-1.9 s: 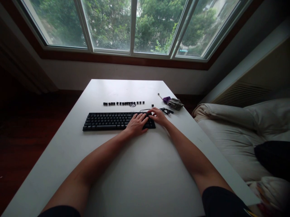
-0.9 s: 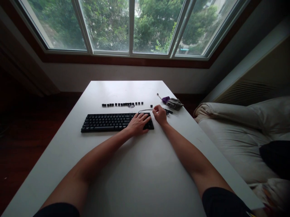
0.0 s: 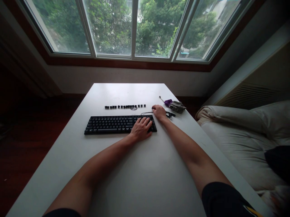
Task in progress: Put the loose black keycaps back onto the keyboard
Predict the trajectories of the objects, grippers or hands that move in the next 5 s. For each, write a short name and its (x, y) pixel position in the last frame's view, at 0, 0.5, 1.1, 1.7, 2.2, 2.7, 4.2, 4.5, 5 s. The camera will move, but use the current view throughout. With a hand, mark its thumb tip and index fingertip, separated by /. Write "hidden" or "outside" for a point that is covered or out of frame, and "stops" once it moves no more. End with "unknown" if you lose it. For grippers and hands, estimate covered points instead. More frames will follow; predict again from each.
black keycap: (154, 108) (153, 115) (152, 117) stops
right hand: (153, 109)/(152, 108) (154, 116)/(152, 115) (153, 118)/(152, 118) (153, 118)/(151, 118) (153, 118)/(153, 118) (153, 118)/(153, 119) (152, 117)/(153, 118) (151, 117)/(154, 117) (150, 117)/(154, 118)

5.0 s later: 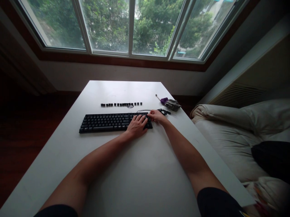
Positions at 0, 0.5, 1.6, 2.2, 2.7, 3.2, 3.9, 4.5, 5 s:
black keycap: (141, 104) (141, 104) (138, 110) (135, 111) (136, 111) (136, 111) (137, 112) hidden hidden
left hand: (147, 129)/(148, 119) (140, 128)/(142, 119) (135, 128)/(135, 117) unknown
right hand: (146, 115)/(150, 116) (146, 106)/(147, 107) (139, 110)/(138, 109) (135, 112)/(136, 112) (136, 112)/(137, 112) (135, 112)/(137, 112) (136, 113)/(137, 112) (138, 104)/(138, 103) (135, 108)/(136, 107)

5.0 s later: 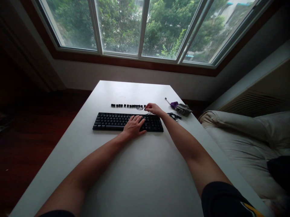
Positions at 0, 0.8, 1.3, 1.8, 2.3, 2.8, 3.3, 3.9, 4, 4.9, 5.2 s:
black keycap: (145, 106) (145, 106) (145, 106) (145, 106) (145, 106) (142, 113) (143, 114) (141, 114) (142, 114) hidden hidden
left hand: (146, 131)/(145, 120) (146, 131)/(146, 120) (146, 131)/(146, 120) (146, 130)/(146, 119) (146, 130)/(147, 119) (147, 130)/(147, 123) (146, 131)/(146, 123) (147, 131)/(148, 126) stops
right hand: (145, 110)/(146, 109) (145, 115)/(145, 115) (145, 116)/(145, 115) (145, 107)/(146, 104) (145, 106)/(145, 105) (143, 114)/(142, 114) (144, 115)/(143, 114) (143, 115)/(143, 114) (143, 115)/(142, 114) (142, 107)/(143, 104) (143, 106)/(143, 105)

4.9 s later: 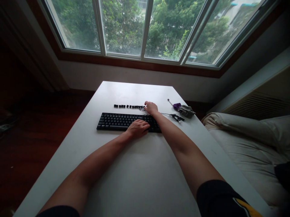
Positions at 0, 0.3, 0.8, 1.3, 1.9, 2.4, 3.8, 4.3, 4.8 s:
black keycap: (145, 107) (145, 107) (142, 113) (141, 114) (141, 115) (140, 114) hidden hidden hidden
black keycap: (142, 107) (142, 107) (142, 107) (142, 107) (142, 107) (142, 107) (142, 107) (139, 113) (139, 114)
right hand: (145, 108)/(145, 105) (145, 107)/(146, 106) (144, 114)/(143, 113) (143, 115)/(142, 115) (143, 115)/(142, 115) (142, 116)/(142, 115) (143, 107)/(143, 106) (142, 115)/(140, 115) (141, 116)/(140, 115)

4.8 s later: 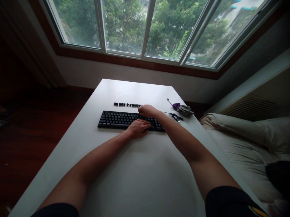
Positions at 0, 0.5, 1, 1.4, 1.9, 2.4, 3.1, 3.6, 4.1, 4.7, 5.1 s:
black keycap: (139, 105) (139, 105) (139, 106) (139, 105) (138, 112) (138, 113) (137, 113) hidden hidden hidden hidden
black keycap: (137, 105) (137, 105) (137, 105) (137, 105) (137, 105) (137, 105) (137, 105) (137, 105) (138, 106) (137, 112) (136, 113)
left hand: (148, 131)/(152, 127) (148, 133)/(152, 127) (148, 134)/(153, 127) (147, 133)/(153, 126) (148, 134)/(152, 132) (148, 135)/(152, 132) (149, 136)/(153, 132) (149, 140)/(154, 134) stops
right hand: (141, 114)/(140, 114) (140, 111)/(140, 111) (140, 107)/(139, 104) (140, 106)/(140, 104) (140, 113)/(139, 113) (140, 114)/(139, 113) (139, 114)/(139, 114) (138, 107)/(138, 104) (139, 107)/(139, 106) (139, 114)/(137, 113) (138, 115)/(138, 113)

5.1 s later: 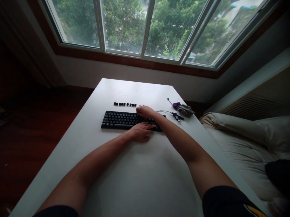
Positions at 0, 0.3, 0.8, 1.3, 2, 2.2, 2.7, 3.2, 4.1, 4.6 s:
black keycap: (135, 105) (135, 105) (136, 105) (134, 109) (134, 113) stops
left hand: (149, 139)/(154, 134) (150, 141)/(155, 133) (150, 140)/(155, 133) (149, 139)/(153, 135) (111, 110)/(113, 110) stops
right hand: (139, 115)/(138, 113) (138, 110)/(138, 110) (136, 106)/(136, 104) (136, 111)/(135, 109) (135, 113)/(134, 113) (135, 114)/(134, 113) (135, 113)/(134, 113) (136, 112)/(134, 112) (134, 114)/(134, 113) (135, 114)/(133, 114)

